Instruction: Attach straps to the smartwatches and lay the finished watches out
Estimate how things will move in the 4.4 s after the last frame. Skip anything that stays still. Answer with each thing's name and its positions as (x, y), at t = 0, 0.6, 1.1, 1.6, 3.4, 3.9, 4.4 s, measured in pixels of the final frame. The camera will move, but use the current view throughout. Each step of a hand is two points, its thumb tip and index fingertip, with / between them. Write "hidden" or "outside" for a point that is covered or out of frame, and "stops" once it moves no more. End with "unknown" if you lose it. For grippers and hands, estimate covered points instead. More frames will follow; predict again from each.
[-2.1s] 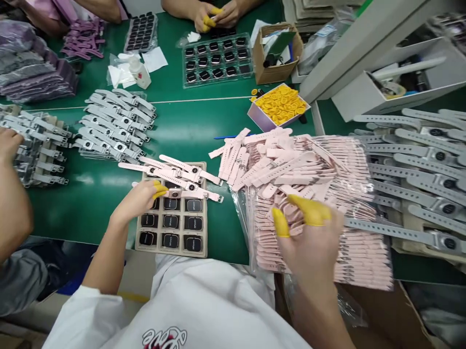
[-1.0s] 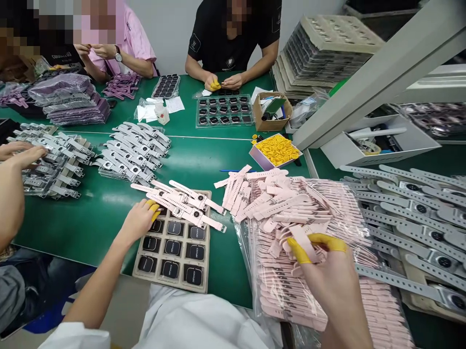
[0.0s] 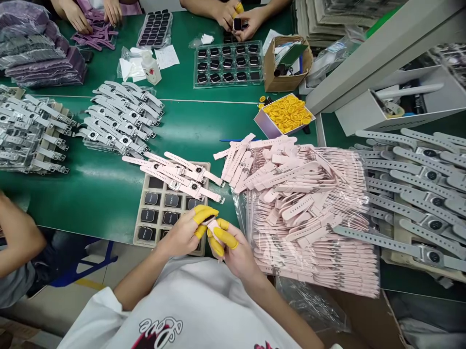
smartwatch with black screen: (209, 220) (207, 224) (205, 225) (193, 223) (204, 236) (202, 237) (182, 221)
pair of pink watch straps: (216, 236) (213, 233) (212, 236) (211, 241) (210, 245) (209, 247) (202, 230)
left hand: (203, 224)/(221, 212) (202, 228)/(219, 217) (202, 231)/(214, 220) (202, 227)/(196, 223) (203, 245)/(208, 234) (203, 248)/(204, 236) (174, 225)/(183, 218)
right hand: (214, 226)/(213, 237) (212, 227)/(210, 238) (209, 227)/(211, 240) (207, 231)/(201, 240) unknown

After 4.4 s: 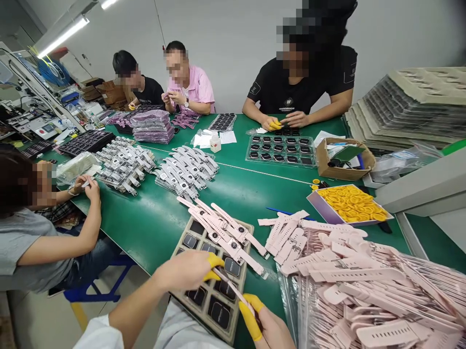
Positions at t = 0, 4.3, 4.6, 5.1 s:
smartwatch with black screen: (219, 273) (237, 289) (204, 247) (245, 292)
pair of pink watch straps: (240, 296) (256, 319) (224, 280) (244, 309)
left hand: (211, 273)/(221, 270) (254, 308)/(245, 294) (208, 242)/(205, 244) (228, 294)/(255, 286)
right hand: (240, 309)/(242, 319) (254, 303)/(244, 309) (243, 305)/(239, 325) (248, 296)/(242, 305)

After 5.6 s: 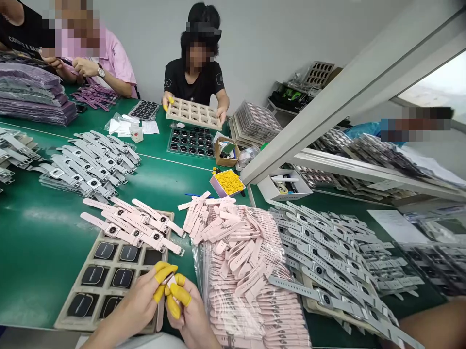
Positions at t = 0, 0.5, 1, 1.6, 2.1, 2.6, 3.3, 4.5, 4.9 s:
smartwatch with black screen: (167, 278) (169, 280) (170, 297) (151, 275) (152, 261) (154, 257) stops
smartwatch with black screen: (129, 253) (129, 253) (129, 253) hidden hidden hidden (152, 299) (180, 223) (166, 212)
pair of pink watch straps: (163, 301) (167, 304) (178, 307) (166, 285) (165, 273) stops
left hand: (153, 288)/(173, 269) (156, 290)/(173, 270) (164, 303)/(167, 304) (119, 265)/(129, 272) (129, 246)/(133, 247) (130, 257)/(131, 254) (162, 284)/(159, 298) (185, 232)/(183, 232) (174, 217)/(173, 214)
right hand: (171, 283)/(169, 290) (172, 286)/(173, 292) (168, 295)/(174, 309) (172, 292)/(169, 300) (187, 282)/(187, 272) (226, 240)/(246, 223) (244, 282)/(228, 272) (188, 212)/(183, 219) (194, 217)/(187, 233)

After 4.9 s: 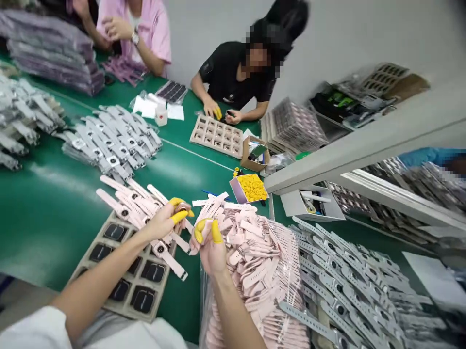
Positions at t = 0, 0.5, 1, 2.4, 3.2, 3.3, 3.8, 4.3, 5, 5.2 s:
smartwatch with black screen: (182, 209) (191, 229) (193, 232) (158, 198) (189, 226) (189, 230) (192, 228) (190, 232) (139, 251) (140, 250)
pair of pink watch straps: (202, 234) (196, 244) (197, 245) (173, 219) (187, 247) (185, 248) (187, 245) (193, 243) (153, 260) (152, 262)
left hand: (190, 217)/(188, 213) (187, 234)/(203, 228) (188, 234)/(203, 231) (168, 196)/(162, 197) (186, 228)/(199, 222) (185, 232)/(201, 227) (189, 232)/(201, 225) (190, 234)/(199, 233) (123, 235)/(126, 240) (124, 231)/(126, 237)
right hand: (215, 224)/(203, 237) (190, 236)/(193, 243) (191, 236)/(198, 246) (185, 233)/(187, 243) (192, 231)/(195, 238) (188, 233)/(192, 242) (194, 228)/(199, 241) (192, 231)/(198, 243) (162, 266)/(159, 259) (160, 264)/(164, 258)

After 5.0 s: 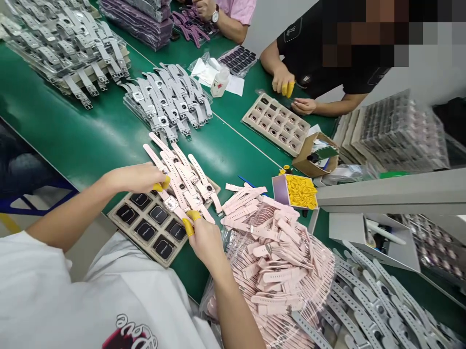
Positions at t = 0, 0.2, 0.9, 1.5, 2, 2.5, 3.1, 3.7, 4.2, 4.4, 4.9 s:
smartwatch with black screen: hidden hidden hidden (221, 199) (223, 199) (218, 200) (194, 157) (220, 197) (220, 192) (221, 197) (223, 197)
pair of pink watch straps: hidden hidden (247, 219) (223, 215) (226, 214) (219, 213) (204, 189) (211, 213) (211, 208) stops
left hand: (161, 184)/(162, 189) (162, 181)/(162, 187) (152, 184)/(151, 188) (215, 203)/(232, 204) (216, 202)/(232, 198) (214, 203)/(223, 203) (204, 155)/(195, 157) (211, 198)/(233, 197) (215, 195)/(229, 191) (213, 199)/(233, 197) (213, 198)/(231, 194)
right hand: (188, 222)/(185, 216) (186, 220)/(189, 217) (237, 218)/(242, 219) (223, 208)/(219, 213) (226, 203)/(224, 213) (223, 203)/(221, 214) (215, 206)/(206, 219) (223, 203)/(217, 209) (227, 201)/(223, 209) (225, 201)/(220, 209) (228, 200)/(225, 209)

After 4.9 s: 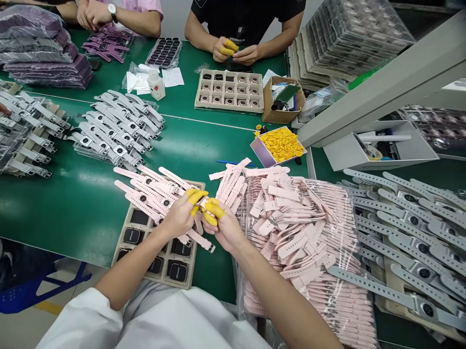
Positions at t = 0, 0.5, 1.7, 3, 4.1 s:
smartwatch with black screen: (202, 201) (204, 206) (135, 220) stops
smartwatch with black screen: (181, 247) (181, 247) (181, 247) (184, 247) (205, 206)
pair of pink watch straps: (202, 214) (204, 216) (154, 229) (152, 224) (152, 224)
pair of pink watch straps: hidden hidden hidden (281, 189) (213, 220)
left hand: (196, 205)/(209, 192) (200, 209)/(213, 197) (117, 218)/(129, 220) (176, 248)/(178, 252) (194, 208)/(215, 198)
right hand: (204, 204)/(209, 211) (205, 204)/(210, 212) (271, 196)/(278, 186) (281, 187)/(274, 184) (202, 211)/(206, 214)

